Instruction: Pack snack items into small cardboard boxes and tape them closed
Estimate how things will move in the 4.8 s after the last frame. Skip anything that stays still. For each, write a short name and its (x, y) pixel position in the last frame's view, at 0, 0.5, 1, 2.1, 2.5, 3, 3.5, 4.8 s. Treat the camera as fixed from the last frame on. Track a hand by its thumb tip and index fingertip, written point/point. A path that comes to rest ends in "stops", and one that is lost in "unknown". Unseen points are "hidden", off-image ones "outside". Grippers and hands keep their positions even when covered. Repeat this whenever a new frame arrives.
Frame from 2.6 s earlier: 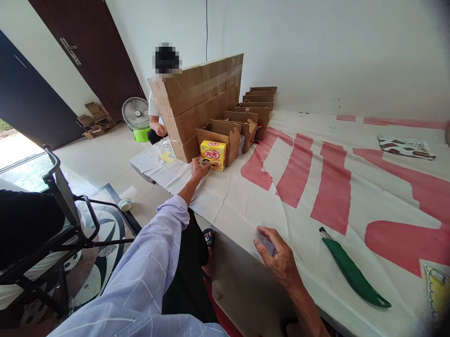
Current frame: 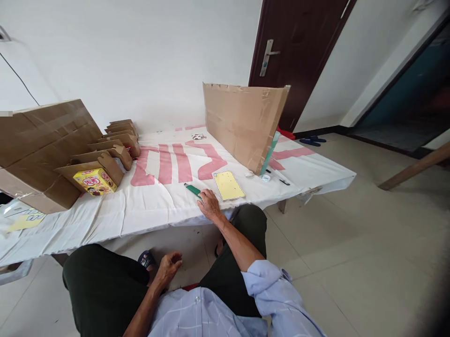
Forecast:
left hand: (185, 261)/(183, 259) (186, 258)/(186, 255) (195, 201)/(198, 200) (197, 210)/(200, 204) (198, 211)/(200, 205) (194, 214)/(196, 209) (188, 216)/(190, 211) (185, 225)/(185, 220)
right hand: (199, 201)/(196, 197) (209, 189)/(205, 185) (217, 181)/(215, 177) stops

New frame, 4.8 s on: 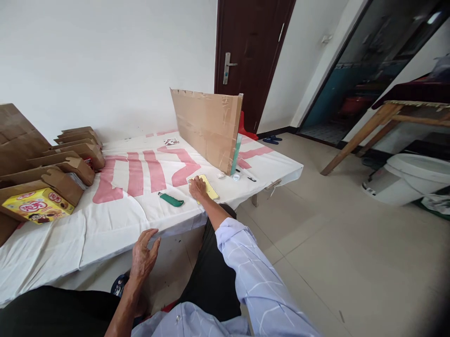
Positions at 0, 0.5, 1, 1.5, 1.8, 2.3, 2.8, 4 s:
left hand: (158, 236)/(159, 231) (157, 236)/(158, 231) (156, 237)/(157, 232) (156, 238)/(157, 232) (155, 239)/(157, 232) (155, 238)/(157, 232) (155, 238)/(157, 229) (139, 238)/(141, 230)
right hand: (191, 185)/(189, 183) (190, 184)/(189, 183) (191, 185)/(189, 183) (191, 185)/(189, 183) (190, 185)/(189, 182) (190, 185)/(189, 182) (189, 183)/(190, 177) (172, 199)/(168, 193)

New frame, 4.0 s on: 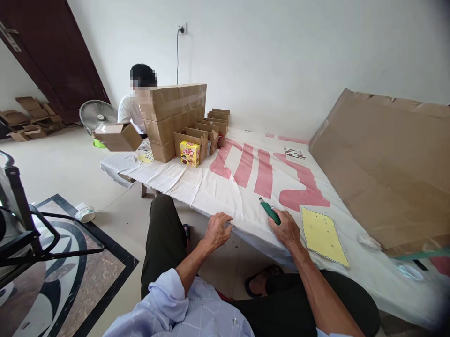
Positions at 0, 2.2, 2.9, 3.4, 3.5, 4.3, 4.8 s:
small brown cardboard box: (118, 138) (118, 138) (118, 138) (118, 138) (118, 138) (183, 180) (210, 188)
left hand: (229, 226)/(233, 221) (226, 217)/(237, 217) (193, 226)/(195, 230) (171, 197)/(172, 194) (159, 184)/(158, 179) (171, 168)/(165, 164) (197, 186)/(195, 176)

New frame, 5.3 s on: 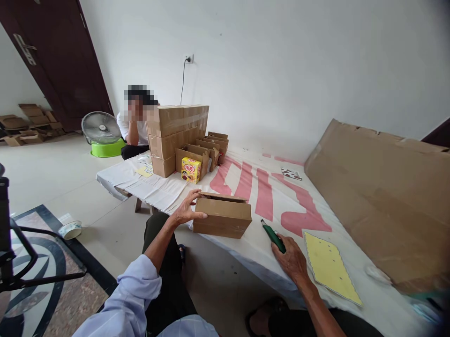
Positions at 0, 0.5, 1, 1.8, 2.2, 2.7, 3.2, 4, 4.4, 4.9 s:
small brown cardboard box: (222, 216) (231, 225) (233, 227) (228, 227) stops
strip of clear tape: hidden hidden hidden hidden hidden hidden hidden hidden (212, 202) (220, 210)
left hand: (208, 217)/(205, 201) (215, 227)/(215, 208) (217, 229)/(217, 209) (217, 229)/(218, 203) (215, 226)/(216, 202) (215, 211)/(214, 209) (214, 207)/(214, 209) (217, 209)/(214, 212) (210, 201)/(206, 203) (220, 208)/(218, 209)
right hand: (274, 242)/(274, 234) (275, 243)/(275, 236) (263, 214)/(260, 205) (235, 218)/(232, 215) (236, 210)/(234, 215) stops

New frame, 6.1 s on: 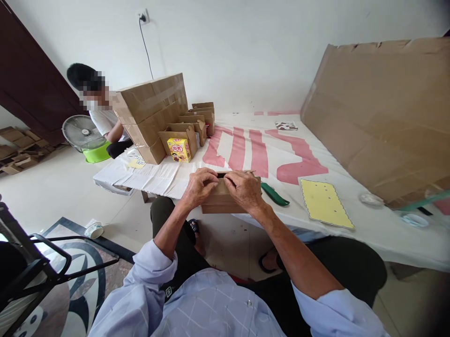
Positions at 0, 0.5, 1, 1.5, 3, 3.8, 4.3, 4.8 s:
strip of clear tape: hidden hidden hidden hidden (213, 203) (225, 213) (350, 210) hidden
left hand: (216, 183)/(218, 184) (216, 183)/(217, 183) (215, 183)/(218, 177) (216, 177)/(218, 182) (205, 198)/(208, 196) (222, 214)/(224, 210) (194, 193)/(191, 188) (195, 197)/(193, 193)
right hand: (226, 177)/(223, 181) (225, 177)/(223, 181) (225, 178)/(223, 181) (224, 177)/(223, 182) (214, 198)/(217, 193) (230, 212)/(230, 218) (345, 198)/(348, 202) (371, 199)/(373, 205)

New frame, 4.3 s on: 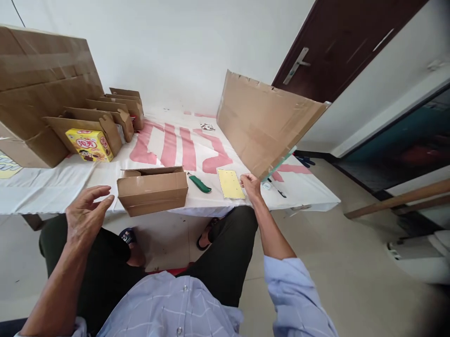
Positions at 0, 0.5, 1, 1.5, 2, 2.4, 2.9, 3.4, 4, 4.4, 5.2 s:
crumpled ball of clear tape: (251, 176) (251, 176) (251, 176) (251, 176) (251, 176) (251, 176) (252, 176) (247, 178) (204, 198) (164, 224) (99, 241)
strip of clear tape: (241, 183) hidden hidden hidden hidden hidden hidden hidden hidden hidden (161, 219)
left hand: (113, 195)/(110, 190) (116, 200)/(113, 195) (115, 199)/(110, 192) (115, 200)/(109, 194) (112, 202)/(107, 196) (111, 204)/(106, 197) (111, 205)/(106, 200) (114, 209)/(110, 203) (193, 213)/(187, 189) (178, 227)/(179, 211) (145, 232)/(156, 212)
right hand: (239, 176)/(240, 179) (251, 175)/(252, 178) (251, 175)/(253, 178) (250, 176)/(251, 179) (250, 180)/(250, 180) (251, 178)/(251, 180) (250, 179)/(251, 178) (246, 179)/(249, 182) (211, 200)/(216, 205) (184, 224)/(186, 231) (164, 214)/(165, 220)

